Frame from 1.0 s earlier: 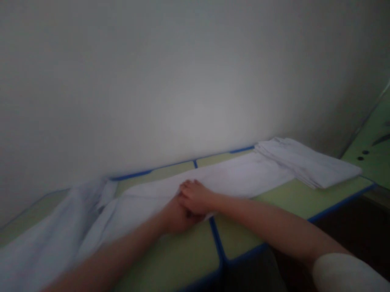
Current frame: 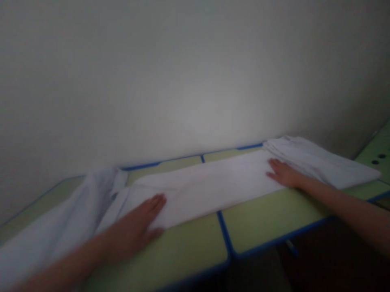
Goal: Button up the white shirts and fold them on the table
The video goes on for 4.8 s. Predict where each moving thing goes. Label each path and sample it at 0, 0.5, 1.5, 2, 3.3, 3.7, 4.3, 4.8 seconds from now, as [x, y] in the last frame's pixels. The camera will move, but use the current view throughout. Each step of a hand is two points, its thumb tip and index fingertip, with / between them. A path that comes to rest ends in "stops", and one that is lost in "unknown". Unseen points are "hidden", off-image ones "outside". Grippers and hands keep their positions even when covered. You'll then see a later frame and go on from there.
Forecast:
white collared shirt: [201, 192] [201, 192] [201, 192] [201, 192] [219, 191] [222, 199] [224, 189] [201, 181]
left hand: [157, 232]/[164, 202] [93, 256]/[106, 245] [112, 241]/[119, 234] [190, 211]/[191, 187] [258, 154]/[255, 152] [265, 152]/[269, 153] [252, 133]/[254, 131] [191, 148]/[196, 149]

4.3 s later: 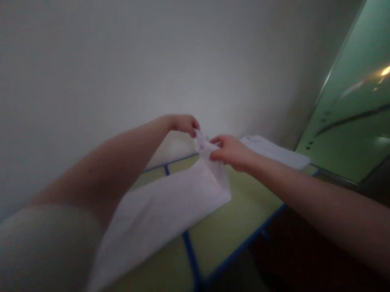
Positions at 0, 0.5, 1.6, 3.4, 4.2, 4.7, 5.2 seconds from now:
white collared shirt: [168, 207] [135, 195] [142, 191] [181, 200] [175, 198] [164, 188] [175, 189]
left hand: [193, 137]/[198, 135] [130, 160]/[139, 161] [140, 183]/[136, 180] [174, 172]/[175, 168] [146, 242]/[163, 218] unknown
right hand: [208, 159]/[207, 147] [128, 187]/[121, 181] [155, 197]/[153, 193] [185, 166]/[184, 166] [214, 210]/[200, 204] [204, 180]/[197, 179] [185, 148]/[183, 148]

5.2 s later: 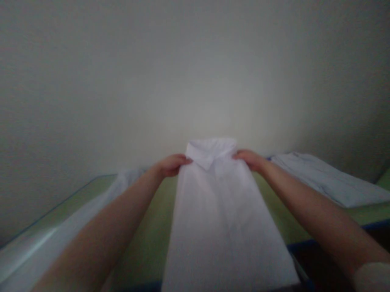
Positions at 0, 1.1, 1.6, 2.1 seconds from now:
left hand: [194, 165]/[197, 166] [191, 183]/[189, 185] unknown
right hand: [232, 160]/[230, 160] [227, 178]/[230, 177] [227, 183]/[227, 182] [230, 175]/[233, 179]

